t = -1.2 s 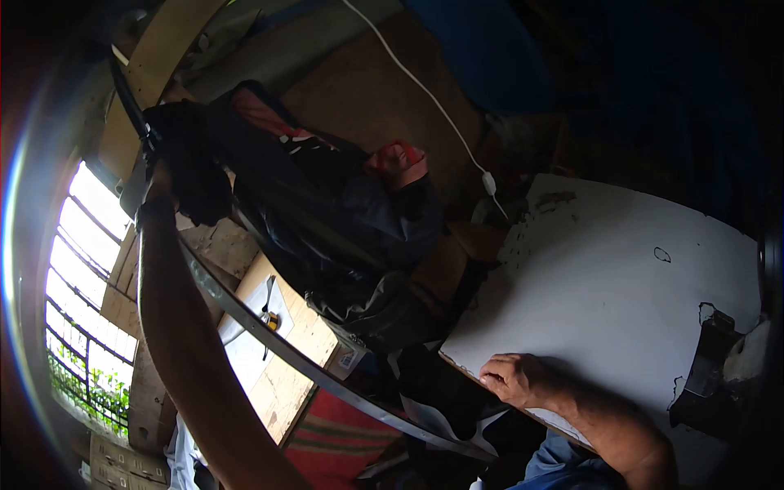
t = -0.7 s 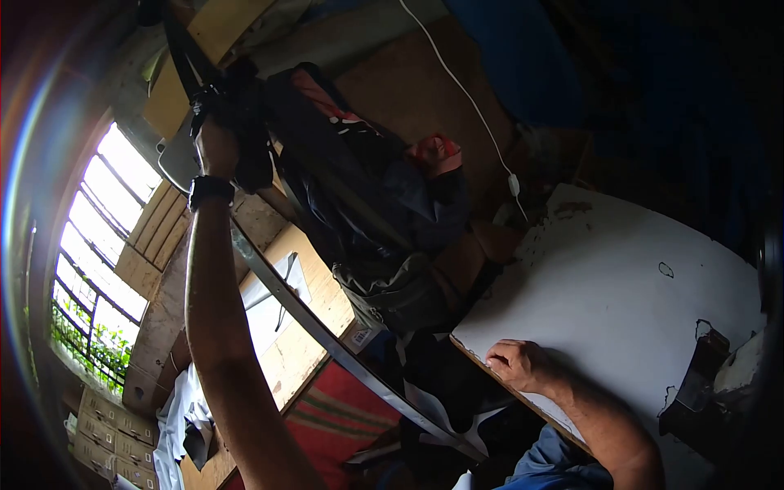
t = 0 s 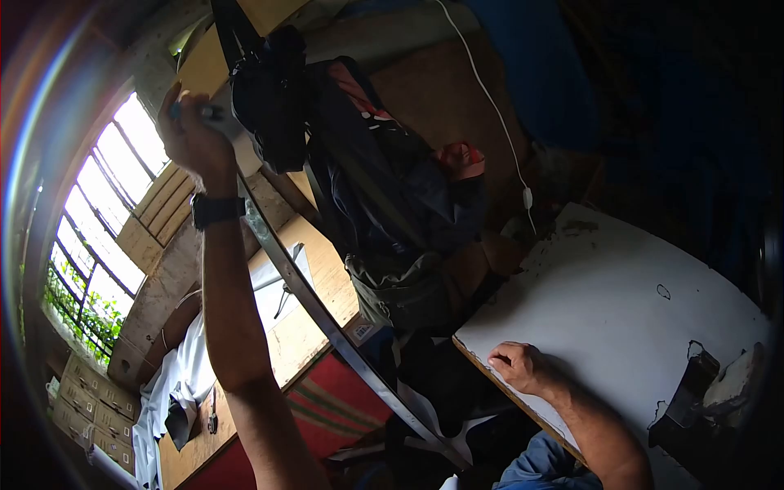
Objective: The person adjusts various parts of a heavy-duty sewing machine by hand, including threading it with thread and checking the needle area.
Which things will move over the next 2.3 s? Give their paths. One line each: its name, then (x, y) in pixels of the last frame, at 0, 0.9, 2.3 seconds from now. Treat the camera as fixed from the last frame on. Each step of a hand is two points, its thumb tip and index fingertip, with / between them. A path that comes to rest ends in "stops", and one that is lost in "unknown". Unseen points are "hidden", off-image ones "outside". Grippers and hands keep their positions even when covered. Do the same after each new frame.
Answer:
small metal tool with teal handle: (196, 111) hidden (510, 431)
left hand: (195, 95)/(191, 88) (251, 113)/(260, 113) (528, 476)/(550, 474)
right hand: (493, 359)/(495, 359) (494, 358)/(495, 359) (517, 429)/(505, 435)

